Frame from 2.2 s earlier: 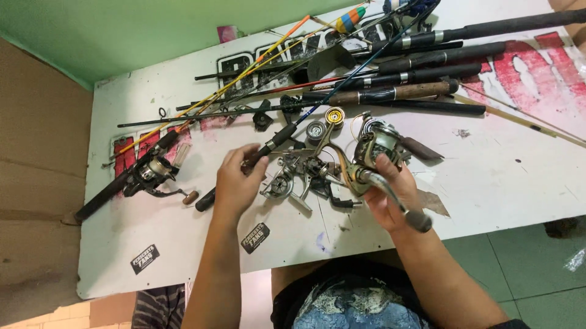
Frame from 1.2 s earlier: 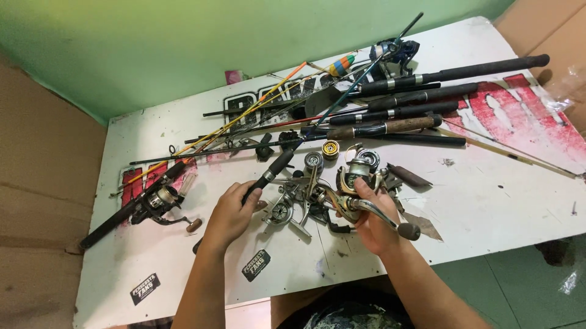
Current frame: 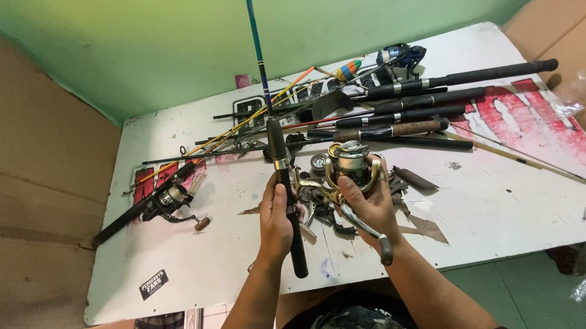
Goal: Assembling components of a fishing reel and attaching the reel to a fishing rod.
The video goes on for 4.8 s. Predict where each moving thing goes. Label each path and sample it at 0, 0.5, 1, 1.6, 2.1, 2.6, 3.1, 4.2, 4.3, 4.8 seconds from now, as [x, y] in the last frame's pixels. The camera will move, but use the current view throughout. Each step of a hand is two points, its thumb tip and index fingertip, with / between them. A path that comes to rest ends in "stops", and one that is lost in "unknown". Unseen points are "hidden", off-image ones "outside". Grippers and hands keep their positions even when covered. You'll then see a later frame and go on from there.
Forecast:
teal-blue fishing rod with black handle: [266, 86] [276, 93] [269, 96] [257, 104] [260, 103] [256, 103] [252, 109] [201, 134] [203, 137] [207, 141]
silver and gold spinning reel: [348, 175] [343, 173] [340, 173] [335, 174] [337, 171] [335, 170] [334, 171] [306, 157] [306, 154] [314, 158]
left hand: [277, 186]/[286, 168] [283, 191]/[286, 173] [282, 195]/[285, 175] [282, 205]/[282, 184] [288, 201]/[288, 185] [284, 199]/[289, 196] [296, 199]/[302, 192] [279, 197]/[286, 187] [283, 193]/[286, 187] [290, 196]/[291, 188]
right hand: [341, 178]/[348, 159] [338, 176]/[347, 154] [332, 176]/[340, 155] [334, 181]/[343, 158] [338, 163]/[348, 157] [335, 176]/[347, 154] [340, 180]/[343, 151] [316, 218]/[314, 201] [297, 232]/[305, 212] [296, 222]/[308, 210]

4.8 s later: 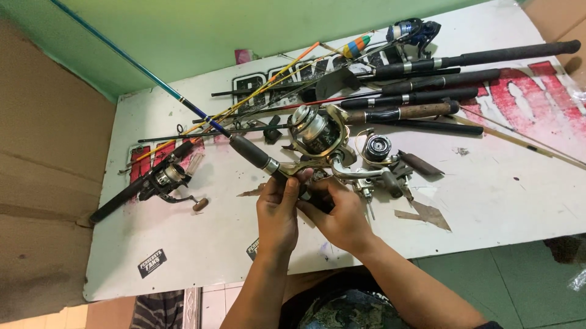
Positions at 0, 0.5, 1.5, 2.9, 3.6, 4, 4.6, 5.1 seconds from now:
teal-blue fishing rod with black handle: [207, 118] [206, 116] [204, 124] [209, 127] [200, 127] [204, 127] [202, 129] [205, 134]
left hand: [294, 179]/[295, 170] [292, 178]/[294, 173] [299, 183]/[295, 175] [281, 189]/[295, 175] [280, 188]/[290, 175] [282, 189]/[293, 177] [281, 190]/[293, 178] [285, 193]/[294, 180]
right hand: [300, 205]/[312, 193] [299, 208]/[305, 193] [304, 208]/[303, 200] [310, 212]/[310, 217] [306, 218]/[311, 202] [308, 217]/[312, 202] [309, 224]/[311, 199] [309, 215]/[313, 201]

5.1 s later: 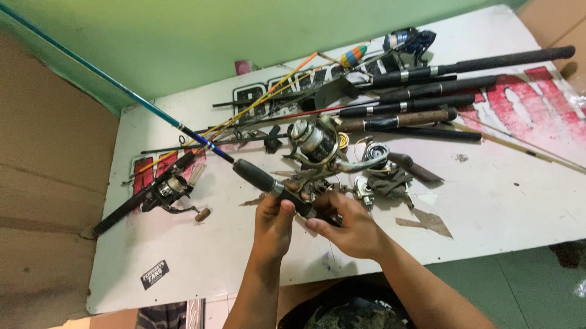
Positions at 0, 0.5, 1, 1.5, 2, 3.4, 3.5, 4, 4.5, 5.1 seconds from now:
left hand: [287, 202]/[296, 189] [299, 201]/[303, 187] stops
right hand: [310, 225]/[314, 210] [314, 216]/[309, 204] [307, 222]/[314, 210] [309, 218]/[311, 209] [311, 218]/[308, 207] [312, 217]/[306, 213] [307, 228]/[307, 200] [306, 221]/[308, 206] [311, 217]/[303, 208] [311, 220]/[309, 203]

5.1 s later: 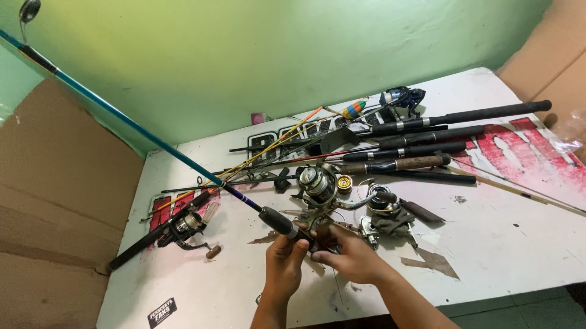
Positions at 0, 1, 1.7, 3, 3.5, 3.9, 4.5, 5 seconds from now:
teal-blue fishing rod with black handle: [228, 187] [226, 190] [225, 192] [226, 194] [226, 193] [233, 200] [229, 192] [245, 176]
silver and gold spinning reel: [318, 186] [317, 188] [317, 189] [316, 189] [318, 188] [328, 193] [341, 205] [343, 198]
left hand: [307, 241]/[307, 228] [306, 244]/[306, 231] [306, 243]/[307, 232] [309, 246]/[308, 231] [309, 245]/[309, 234] [312, 250]/[314, 244] [306, 247]/[312, 232] [319, 232]/[312, 215]
right hand: [315, 257]/[313, 241] [313, 258]/[314, 245] [313, 260]/[316, 249] [314, 258]/[312, 249] [309, 263]/[310, 243] [315, 265]/[316, 254] [305, 263]/[305, 259] [304, 253]/[316, 259]

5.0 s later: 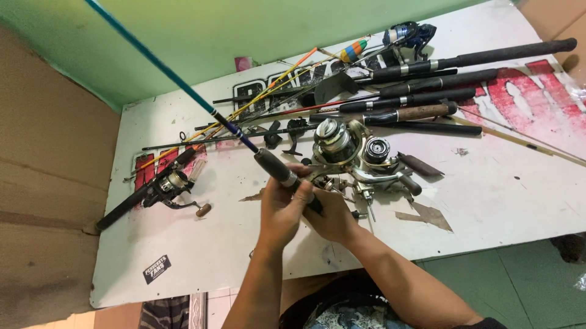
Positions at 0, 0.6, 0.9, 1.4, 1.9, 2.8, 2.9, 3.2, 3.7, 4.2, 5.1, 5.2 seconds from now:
teal-blue fishing rod with black handle: [229, 126] [221, 136] [224, 127] [192, 125] [238, 115] [237, 116] [238, 117] [234, 121] [240, 123] [233, 125] [236, 122] [242, 125]
silver and gold spinning reel: [340, 148] [333, 151] [334, 147] [308, 149] [326, 180] [326, 183] [325, 184] [317, 186] [322, 194] [313, 187] [316, 185] [320, 186]
left hand: [313, 185]/[305, 168] [316, 181]/[307, 171] [309, 186]/[305, 175] [268, 179]/[275, 172] [269, 193]/[284, 192] [257, 197]/[284, 196] [255, 199]/[282, 197] [251, 201]/[276, 200] [255, 201]/[282, 203] [251, 200]/[274, 200] [253, 200]/[275, 199] [257, 201]/[280, 200]
right hand: [298, 206]/[310, 212] [302, 210]/[311, 216] [302, 208]/[306, 198] [306, 227]/[307, 196] [316, 200]/[315, 166] [320, 196]/[318, 170] [318, 198]/[316, 171] [324, 200]/[320, 167] [341, 178]/[326, 172] [358, 180]/[348, 185] [362, 174]/[357, 180] [352, 177]/[344, 166]

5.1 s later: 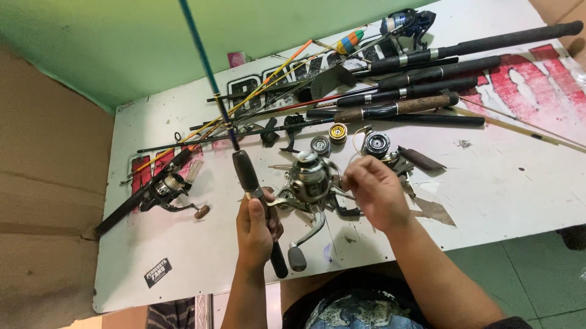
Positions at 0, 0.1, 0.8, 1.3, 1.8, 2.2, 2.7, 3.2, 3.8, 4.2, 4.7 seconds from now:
teal-blue fishing rod with black handle: [226, 121] [232, 124] [229, 123] [217, 122] [229, 122] [222, 122] [231, 121] [239, 120] [241, 108] [246, 109] [234, 116]
silver and gold spinning reel: [311, 183] [315, 183] [314, 179] [302, 174] [313, 177] [304, 177] [315, 177] [320, 180] [321, 165] [324, 161] [314, 167]
left hand: [247, 200]/[270, 198] [251, 201]/[275, 199] [253, 198]/[276, 198] [246, 197]/[268, 194] [253, 199]/[276, 197] [249, 197]/[270, 194] [256, 198]/[278, 197] [261, 197]/[283, 196] [267, 186]/[286, 186] [273, 183]/[288, 184] [264, 186]/[282, 184]
right hand: [357, 170]/[352, 176] [347, 173]/[339, 162] [329, 183]/[329, 155] [367, 165]/[355, 192] [339, 172]/[332, 157] [356, 169]/[355, 186] [332, 185]/[324, 159] [334, 188]/[325, 157] [339, 175]/[334, 150] [340, 173]/[338, 146] [378, 156]/[361, 178]

